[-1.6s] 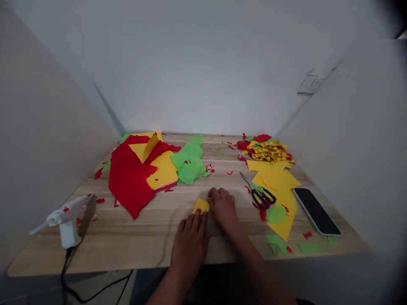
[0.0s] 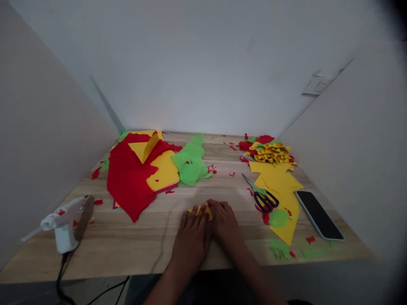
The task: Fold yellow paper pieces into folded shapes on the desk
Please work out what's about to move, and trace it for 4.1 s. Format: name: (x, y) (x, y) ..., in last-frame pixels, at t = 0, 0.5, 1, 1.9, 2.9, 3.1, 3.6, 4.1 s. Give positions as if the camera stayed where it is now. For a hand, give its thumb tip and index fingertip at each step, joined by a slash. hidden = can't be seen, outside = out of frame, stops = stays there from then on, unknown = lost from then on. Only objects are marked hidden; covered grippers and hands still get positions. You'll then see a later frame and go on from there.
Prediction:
right hand: (214, 216)/(206, 204) (217, 220)/(208, 202) (219, 218)/(211, 200) (224, 230)/(213, 209) (221, 230)/(211, 208) (219, 227)/(210, 205) (222, 231)/(213, 207) (220, 234)/(213, 210)

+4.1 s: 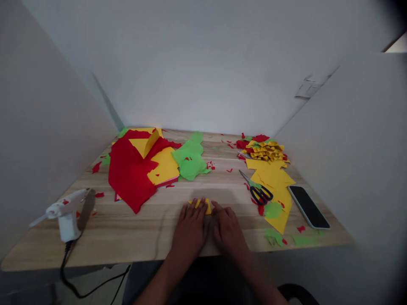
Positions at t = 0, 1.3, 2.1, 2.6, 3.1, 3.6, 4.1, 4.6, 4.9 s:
folded yellow paper piece: (202, 204) (207, 289) outside outside (240, 295) (203, 206) (203, 209) (208, 206) (207, 205)
left hand: (206, 222)/(208, 204) (213, 287)/(210, 282) outside outside (228, 288)/(228, 272) (206, 206)/(198, 196) (211, 212)/(207, 209) (208, 215)/(206, 197) (205, 210)/(201, 200)
right hand: (218, 224)/(212, 201) (220, 299)/(214, 284) outside outside (281, 294)/(261, 295) (206, 207)/(208, 198) (211, 205)/(214, 207) (216, 203)/(212, 198) (203, 214)/(209, 191)

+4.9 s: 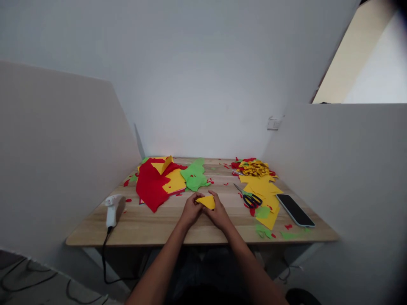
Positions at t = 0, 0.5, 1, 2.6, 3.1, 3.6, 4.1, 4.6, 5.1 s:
folded yellow paper piece: (207, 202) (209, 210) (208, 227) (208, 229) (207, 233) (208, 234) (204, 231) (206, 216) (206, 202)
left hand: (205, 204)/(203, 198) (201, 207)/(203, 205) (200, 224)/(202, 224) (198, 230)/(201, 228) (199, 229)/(203, 223) (198, 229)/(201, 227) (199, 229)/(200, 220) (198, 212)/(199, 213) (200, 207)/(202, 202)
right hand: (204, 208)/(209, 192) (213, 205)/(213, 203) (212, 223)/(212, 219) (214, 223)/(212, 223) (216, 238)/(205, 237) (217, 239)/(205, 236) (219, 239)/(206, 235) (212, 213)/(206, 209) (212, 201)/(205, 198)

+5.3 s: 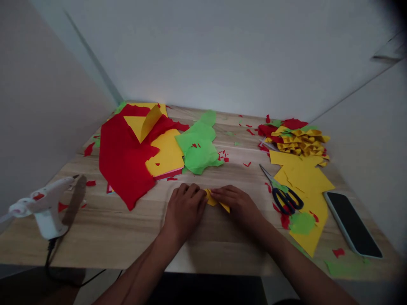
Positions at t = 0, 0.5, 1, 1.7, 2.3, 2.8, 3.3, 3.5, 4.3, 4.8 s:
left hand: (205, 198)/(206, 195) (203, 199)/(206, 191) (203, 198)/(207, 192) (212, 211)/(217, 195) (211, 214)/(215, 195) (210, 215)/(215, 196) (222, 232)/(220, 199) (221, 230)/(220, 199) (211, 222)/(218, 199) (212, 225)/(213, 200)
right hand: (222, 201)/(208, 195) (224, 203)/(208, 197) (225, 208)/(207, 200) (222, 223)/(212, 208) (226, 224)/(221, 203) (218, 218)/(212, 198) (234, 221)/(225, 208) (230, 215)/(220, 205) (217, 201)/(212, 198) (216, 204)/(208, 198)

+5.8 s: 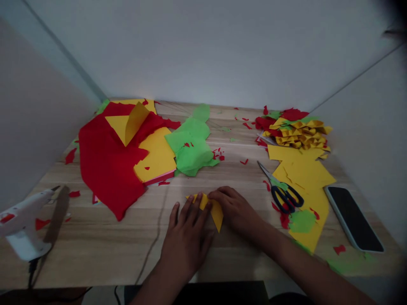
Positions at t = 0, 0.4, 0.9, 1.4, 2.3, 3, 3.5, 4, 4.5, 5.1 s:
folded yellow paper piece: (211, 208) (208, 207) (212, 208) (211, 214) (213, 222) (211, 209) (215, 198) (217, 201) (208, 209) (212, 207)
left hand: (206, 230)/(211, 203) (206, 229)/(210, 202) (208, 229)/(211, 203) (210, 233)/(213, 214) (206, 234)/(210, 217) (199, 207)/(201, 200) (208, 201)/(206, 197) (206, 203)/(202, 188) (202, 210)/(192, 184) (208, 207)/(205, 198)
right hand: (220, 207)/(207, 199) (213, 206)/(201, 198) (246, 221)/(228, 216) (226, 211)/(211, 206) (230, 222)/(220, 217) (221, 206)/(218, 205) (230, 198)/(228, 193) (224, 201)/(221, 197) (217, 215)/(216, 216) (219, 214)/(217, 215)

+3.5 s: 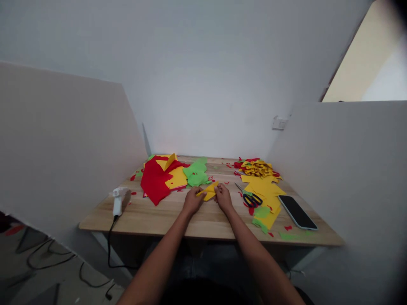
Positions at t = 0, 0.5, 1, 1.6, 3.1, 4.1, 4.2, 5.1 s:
left hand: (205, 193)/(204, 194) (204, 191)/(202, 187) (201, 188)/(197, 183) (205, 192)/(204, 193) stops
right hand: (215, 188)/(215, 190) (212, 189)/(212, 193) (209, 197)/(209, 202) stops

